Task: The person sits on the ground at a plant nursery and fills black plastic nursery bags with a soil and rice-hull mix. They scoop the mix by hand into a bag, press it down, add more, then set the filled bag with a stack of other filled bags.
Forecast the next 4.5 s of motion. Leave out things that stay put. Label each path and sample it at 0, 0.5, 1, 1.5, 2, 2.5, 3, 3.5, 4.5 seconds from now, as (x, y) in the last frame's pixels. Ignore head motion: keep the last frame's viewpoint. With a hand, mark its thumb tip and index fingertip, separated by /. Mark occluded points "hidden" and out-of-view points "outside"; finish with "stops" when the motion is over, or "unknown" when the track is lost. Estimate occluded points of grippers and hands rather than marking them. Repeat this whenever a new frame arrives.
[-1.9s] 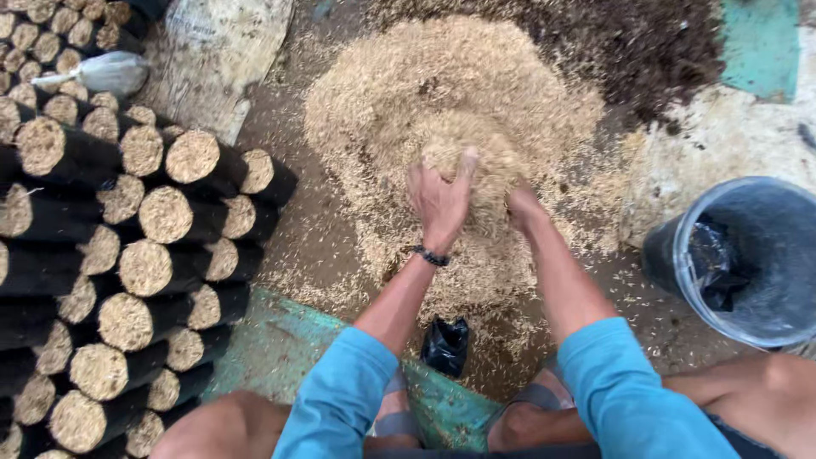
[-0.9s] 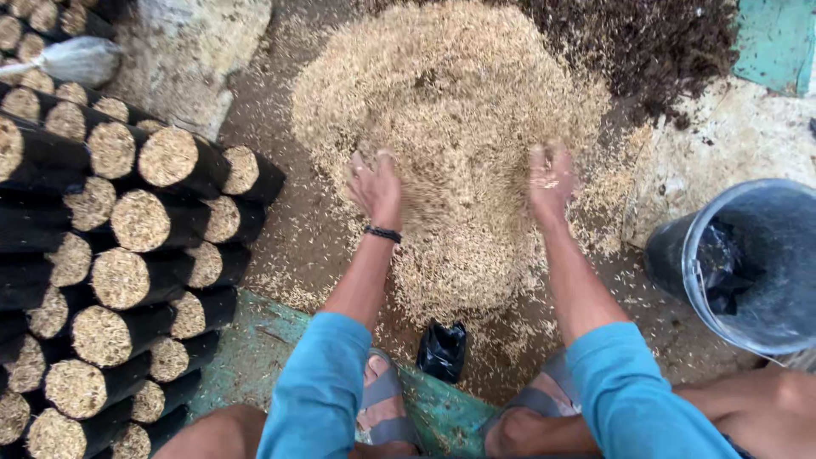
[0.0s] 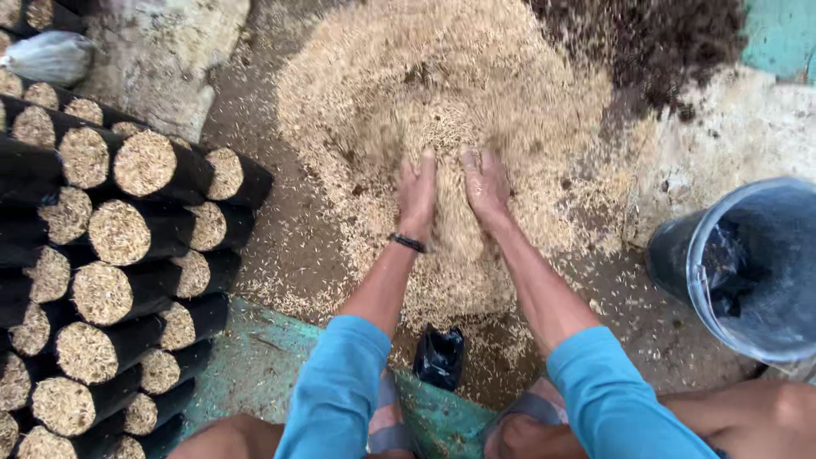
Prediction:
black plastic nursery bag: (439, 357) (439, 357) (439, 357) (439, 357) (439, 357) (439, 357) (429, 351) (321, 286) (192, 360)
left hand: (428, 149)/(400, 153) (385, 185)/(371, 188) (432, 162)/(412, 146) (431, 237)/(407, 239) (389, 232)/(373, 227) (405, 186)/(395, 172) (422, 320)/(423, 308) (312, 234)/(315, 234) (207, 278)/(200, 272)
right hand: (468, 148)/(476, 146) (528, 148)/(532, 155) (506, 172)/(493, 172) (482, 245)/(503, 236) (529, 225)/(537, 215) (482, 213)/(502, 193) (445, 213)/(450, 188) (412, 365)/(382, 343) (326, 317)/(309, 290)

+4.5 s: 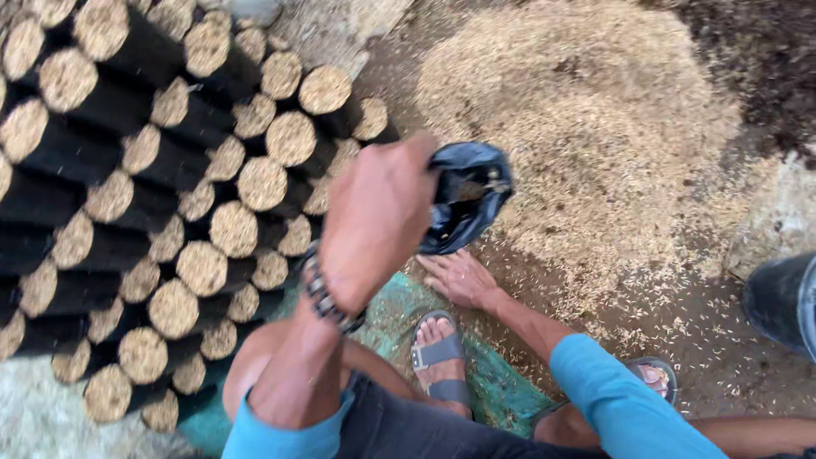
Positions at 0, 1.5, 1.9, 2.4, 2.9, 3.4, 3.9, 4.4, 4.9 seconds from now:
black plastic nursery bag: (464, 196) (441, 198) (445, 201) (467, 201) (480, 182) (455, 199) (442, 267) stops
left hand: (428, 171)/(421, 167) (397, 173)/(394, 165) (405, 175)/(400, 170) (434, 172)/(429, 167) (461, 172)/(448, 161) (435, 199)/(435, 185) (508, 220)/(483, 187) (557, 205)/(518, 201) (510, 188)/(485, 182)
right hand: (424, 280)/(415, 252) (509, 204)/(529, 180) (577, 177)/(627, 130) (567, 107)/(577, 64) (536, 144)/(548, 121) (617, 143)/(633, 131) (665, 227)/(689, 219) (612, 211)/(601, 213) (680, 187)/(693, 171)

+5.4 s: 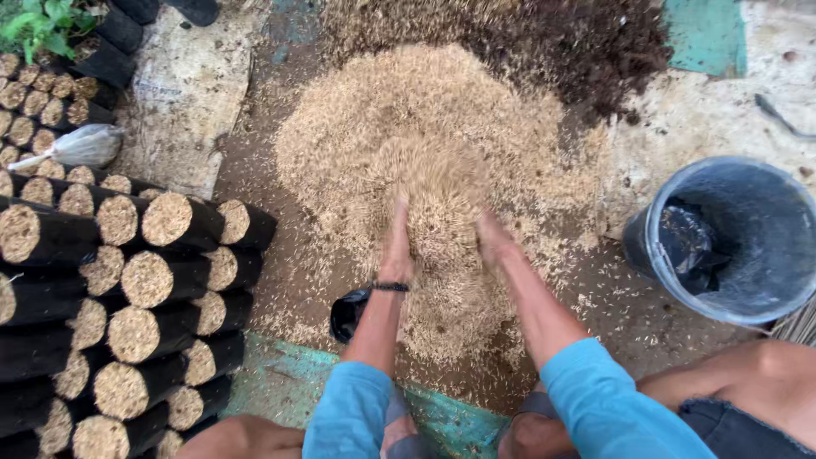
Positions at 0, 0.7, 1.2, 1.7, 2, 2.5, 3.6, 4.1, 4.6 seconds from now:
black plastic nursery bag: (349, 315) (349, 315) (349, 315) (375, 317) (405, 301) (418, 307) (425, 316) (426, 314) (393, 294)
left hand: (401, 203)/(397, 207) (408, 237)/(417, 240) (367, 270)/(349, 251) (357, 306)/(351, 306) (398, 302)/(385, 295) (404, 295)/(396, 294) (410, 298)/(404, 295) (408, 293)/(403, 295) (365, 279)/(365, 282)
right hand: (465, 195)/(468, 192) (483, 243)/(473, 245) (433, 296)/(446, 259) (428, 257)/(384, 264) (416, 243)/(401, 195) (402, 228)/(396, 179) (420, 220)/(417, 190) (443, 204)/(474, 152) (449, 163)/(471, 153)

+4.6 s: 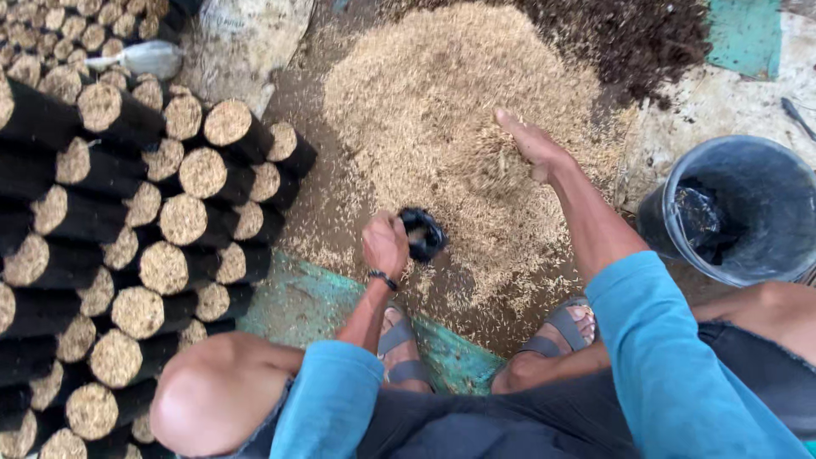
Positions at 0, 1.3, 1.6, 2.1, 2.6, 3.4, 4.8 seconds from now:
black plastic nursery bag: (421, 235) (410, 238) (360, 171) (369, 172) (372, 168) (436, 235) (451, 241)
left hand: (397, 219)/(395, 223) (390, 230)/(394, 236) (344, 181)/(343, 183) (354, 185)/(354, 187) (358, 175)/(360, 177) (416, 230)/(416, 230) (430, 235)/(429, 231)
right hand: (497, 114)/(514, 116) (458, 148)/(466, 135) (402, 229)/(383, 207) (439, 149)/(424, 129) (488, 137)/(504, 137) (455, 168)/(456, 147) (458, 192)/(447, 214)

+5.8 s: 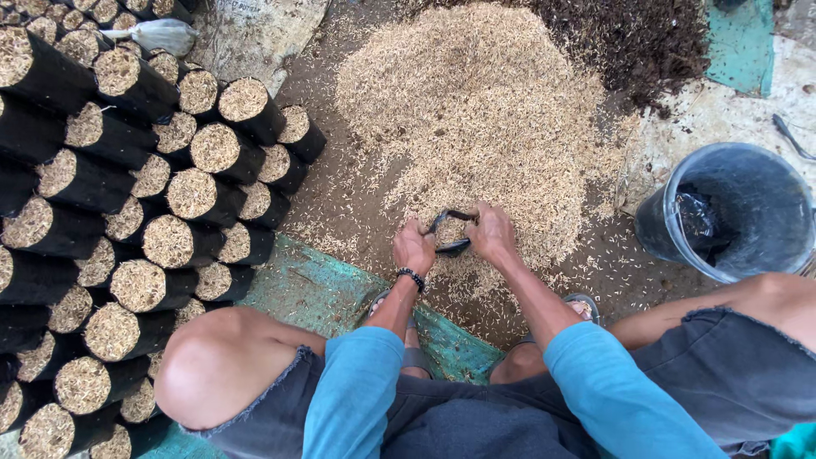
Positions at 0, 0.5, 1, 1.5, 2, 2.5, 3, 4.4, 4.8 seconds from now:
black plastic nursery bag: (450, 232) (441, 236) (447, 229) (441, 231) (427, 242) (435, 242) (439, 252) (425, 236) (421, 245)
left hand: (431, 232)/(420, 227) (417, 238)/(409, 236) (422, 235)/(418, 231) (429, 241)/(412, 228) (431, 239)/(414, 227) (428, 228)/(406, 220) (425, 240)/(415, 232) (410, 228)/(409, 214) (409, 239)/(405, 238)
right hand: (472, 229)/(471, 216) (451, 228)/(446, 218) (489, 216)/(523, 180) (463, 217)/(462, 200) (442, 237)/(443, 242) (447, 233)/(438, 234) (435, 236)/(437, 234) (420, 229)/(426, 228) (423, 235)/(426, 233)

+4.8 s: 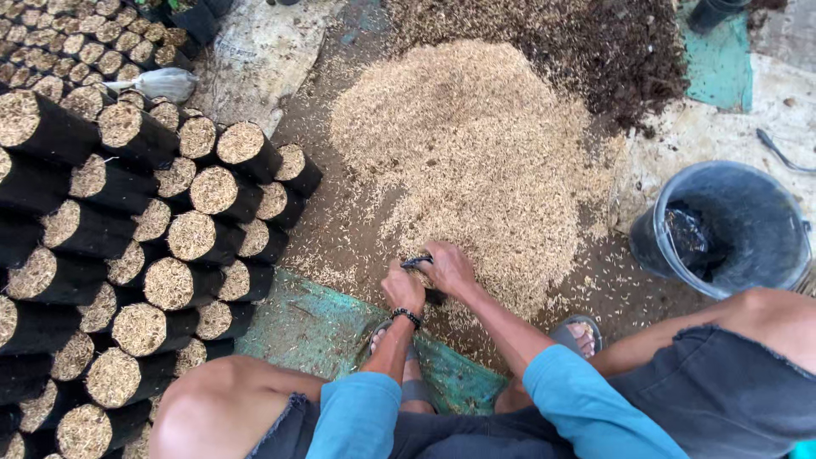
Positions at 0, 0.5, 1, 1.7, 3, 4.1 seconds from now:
black plastic nursery bag: (421, 273) (433, 280) (429, 282) (431, 275) (442, 264) (443, 263)
left hand: (408, 267)/(404, 267) (414, 272)/(415, 275) (417, 265)/(419, 261) (425, 264)/(420, 265) (424, 249)/(421, 246) (436, 263)/(419, 250)
right hand: (422, 263)/(425, 260) (429, 260)/(430, 268) (431, 269)/(425, 262) (434, 261)/(428, 259) (472, 237)/(492, 223) (445, 257)/(446, 237)

